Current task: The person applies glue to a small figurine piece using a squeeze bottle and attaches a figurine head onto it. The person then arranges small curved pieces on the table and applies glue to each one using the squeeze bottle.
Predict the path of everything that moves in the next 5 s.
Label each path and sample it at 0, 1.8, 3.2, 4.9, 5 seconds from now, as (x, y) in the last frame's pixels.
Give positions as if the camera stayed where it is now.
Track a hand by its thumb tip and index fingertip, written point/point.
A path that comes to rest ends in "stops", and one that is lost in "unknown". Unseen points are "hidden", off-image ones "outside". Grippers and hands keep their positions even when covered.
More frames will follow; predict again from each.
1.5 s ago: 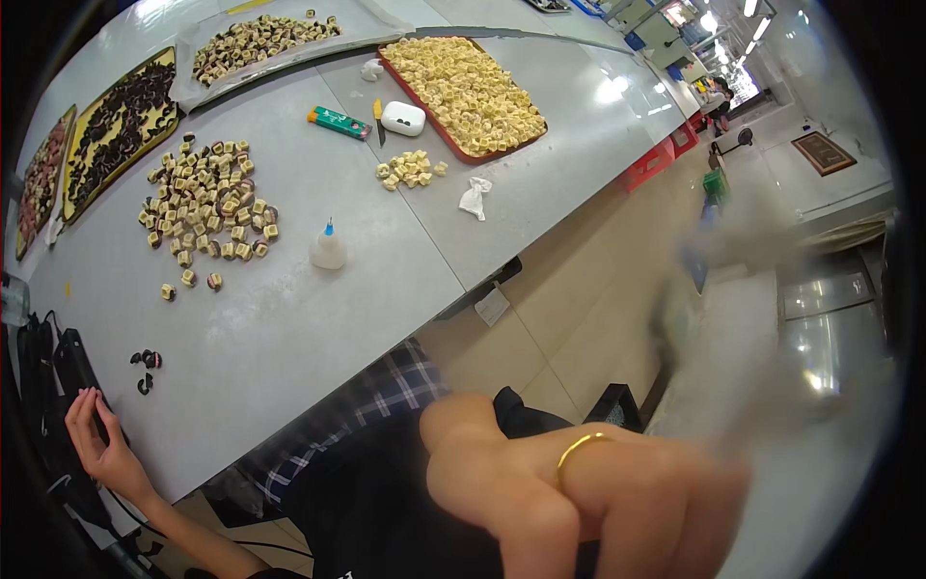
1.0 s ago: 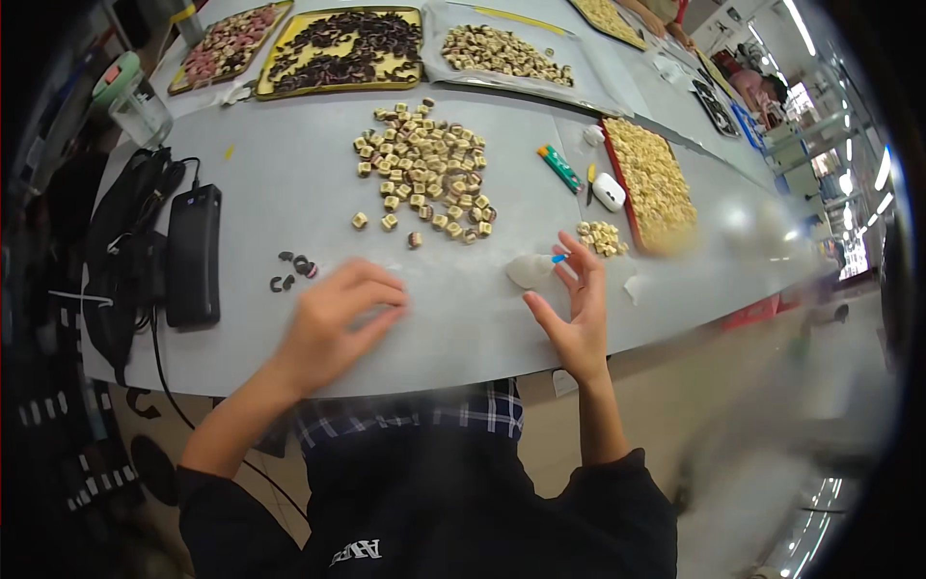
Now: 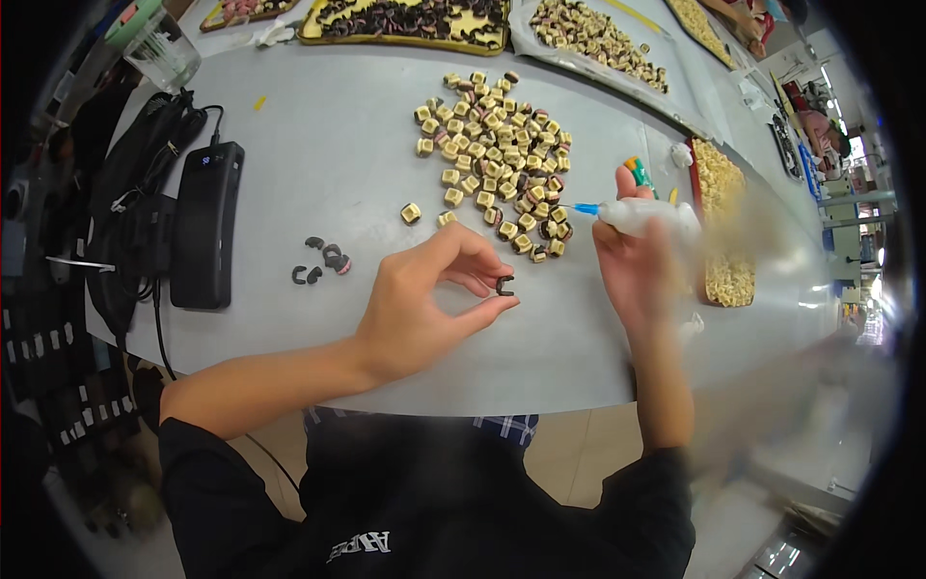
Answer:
white squeeze glue bottle with blue nozzle: (644, 219) (589, 243) (693, 174) (650, 203) (650, 203)
black curved figurine piece: (503, 287) hidden (498, 289) (496, 256) (494, 251)
right hand: (660, 214)/(637, 196) (618, 230)/(585, 219) (694, 190)/(702, 171) (566, 244)/(570, 221) (556, 236)/(559, 213)

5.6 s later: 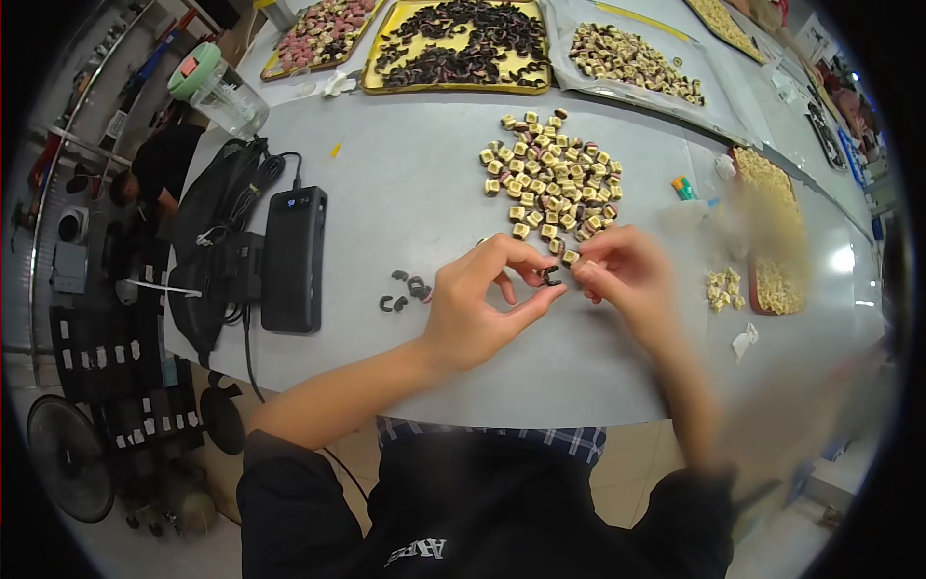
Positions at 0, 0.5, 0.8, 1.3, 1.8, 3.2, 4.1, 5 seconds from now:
black curved figurine piece: (551, 276) (509, 280) (516, 273) (519, 284) (519, 284) hidden hidden hidden
cream figurine head: (573, 261) (538, 267) (543, 270) (540, 277) (535, 280) (534, 310) (572, 338) (566, 334)
left hand: (552, 292)/(545, 260) (511, 293)/(506, 273) (512, 285)/(505, 263) (517, 295)/(508, 273) (518, 295)/(510, 273) (529, 319)/(521, 305) (557, 340)/(555, 331) (561, 347)/(545, 335)
right hand: (581, 273)/(579, 261) (552, 266)/(549, 244) (551, 281)/(544, 259) (549, 287)/(549, 266) (547, 295)/(549, 272) (542, 324)/(562, 274) (569, 365)/(557, 332) (600, 324)/(571, 296)

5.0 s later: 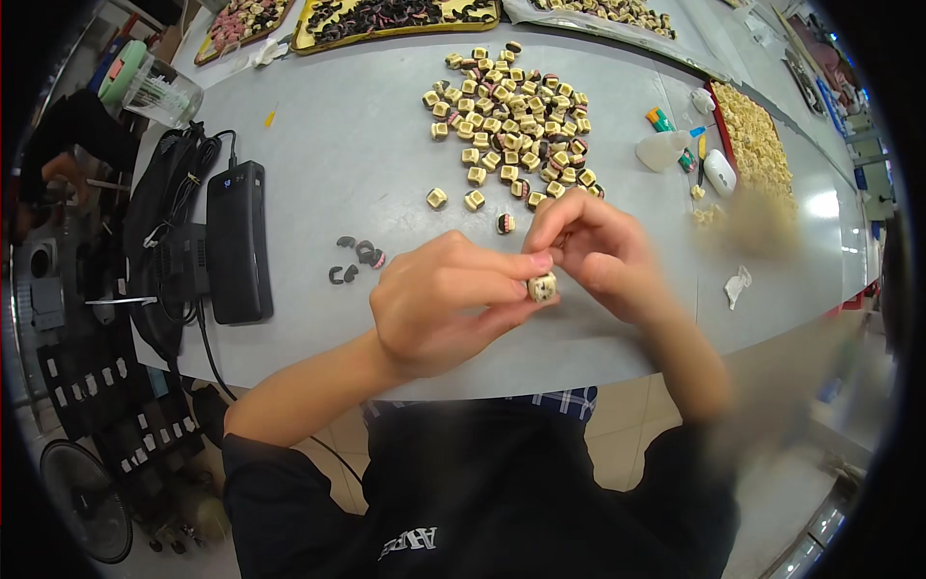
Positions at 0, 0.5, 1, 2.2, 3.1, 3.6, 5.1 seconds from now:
cream figurine head: (543, 287) (540, 273) (536, 283) (532, 263) hidden hidden hidden
pile of assembled figurine heads: (514, 124) (514, 124) (514, 124) (514, 124) (514, 124) (511, 121) (520, 78)
left hand: (540, 302)/(517, 290) (538, 285)/(504, 268) (525, 291)/(512, 282) (508, 268)/(501, 266) (535, 266)/(529, 258) (435, 343)/(427, 339) unknown
right hand: (583, 273)/(545, 241) (562, 258)/(555, 245) (557, 271)/(553, 264) (520, 285)/(508, 254) (533, 264)/(528, 250) (497, 245)/(567, 136) (493, 91)/(511, 72)

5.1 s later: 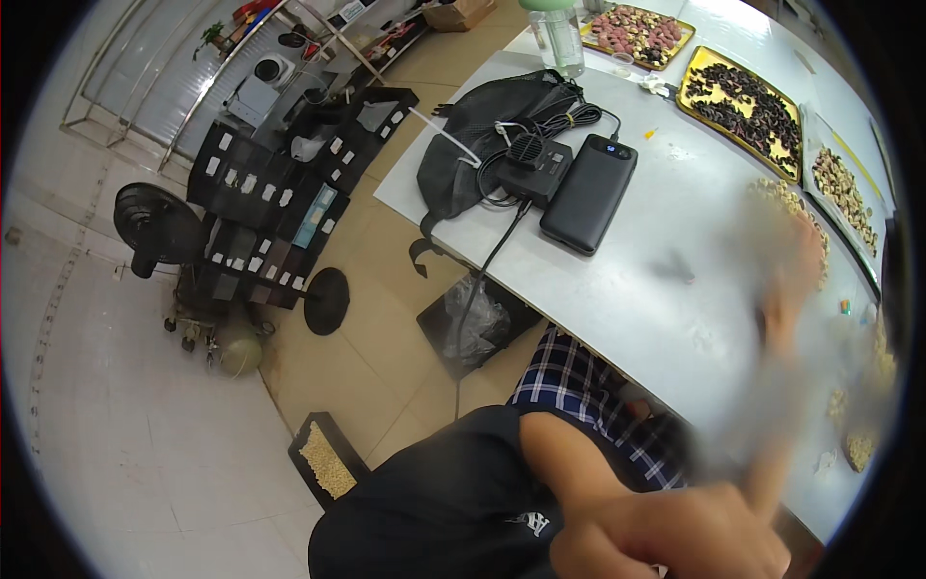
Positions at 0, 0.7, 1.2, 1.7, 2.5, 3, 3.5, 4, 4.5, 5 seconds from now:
pile of assembled figurine heads: (793, 229) (785, 233) (786, 230) (786, 228) (800, 247) (792, 233) stops
right hand: (782, 227)/(792, 222) (789, 221)/(789, 218) (780, 218)/(781, 218) (778, 218)/(780, 216) (784, 230)/(788, 231) (771, 216)/(776, 217) (766, 213)/(777, 210) (726, 247)/(745, 210) (666, 270)/(666, 257) (708, 345)/(714, 339)

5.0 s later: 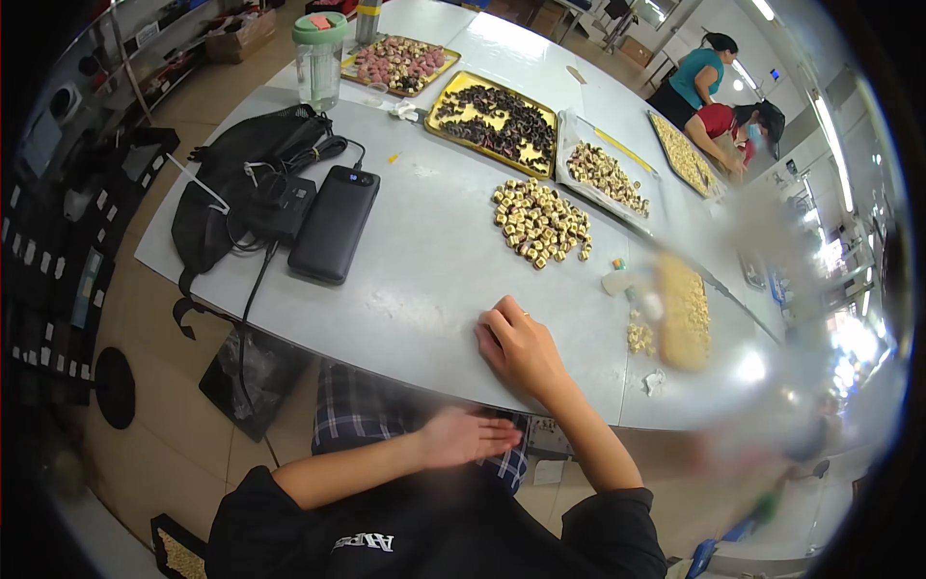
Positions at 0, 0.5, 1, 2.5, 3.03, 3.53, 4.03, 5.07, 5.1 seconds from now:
small black curved piece: hidden hidden hidden (498, 280) (519, 294) (520, 299) stops
small black curved piece: hidden hidden hidden (492, 269) (498, 277) (515, 296) (488, 339) hidden hidden
small black curved piece: hidden hidden hidden (481, 271) (489, 278) (503, 296) (489, 277) (501, 302) (500, 300)
small black curved piece: hidden hidden hidden (475, 278) (482, 285) (496, 302) (482, 283) hidden hidden
left hand: (480, 403)/(511, 422) (482, 407)/(510, 417) (514, 311)/(542, 327) (485, 235)/(518, 241) (492, 241)/(526, 252) (504, 252)/(538, 274) (487, 229)/(529, 252) (485, 251)/(528, 280) (482, 250)/(525, 279)
right hand: (482, 333)/(487, 326) (478, 446)/(475, 436) (525, 364)/(530, 346) (512, 322)/(519, 315) (520, 306)/(528, 287) (523, 301)/(527, 281) (510, 347)/(505, 331) (500, 320)/(509, 299) (502, 319)/(510, 297)

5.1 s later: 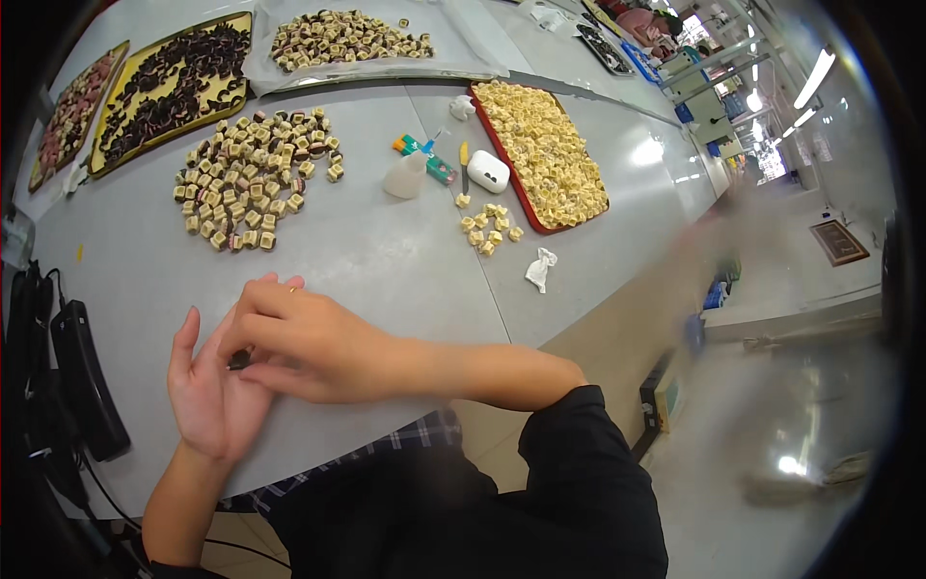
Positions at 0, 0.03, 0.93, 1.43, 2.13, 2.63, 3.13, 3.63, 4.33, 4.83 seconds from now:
small black curved piece: (240, 358) (237, 357) (249, 317) (297, 306) hidden hidden (278, 318) stops
small black curved piece: hidden hidden (260, 308) (249, 301) hidden hidden (315, 272) hidden hidden hidden
left hand: (184, 304)/(270, 276) (182, 305)/(267, 277) (235, 304)/(272, 274) (233, 302)/(258, 264) (228, 316)/(248, 279) (222, 311)/(241, 274) (205, 294)/(239, 250) (203, 296)/(281, 267) (235, 344)/(217, 245) (207, 349)/(203, 258)
right hand: (257, 378)/(238, 358) (256, 376)/(236, 356) (284, 315)/(263, 297) (314, 300)/(321, 289) (269, 332)/(264, 319) (269, 341)/(269, 327) (334, 277)/(319, 265) (267, 353)/(243, 327) (264, 330)/(244, 317) (269, 291)/(254, 273)

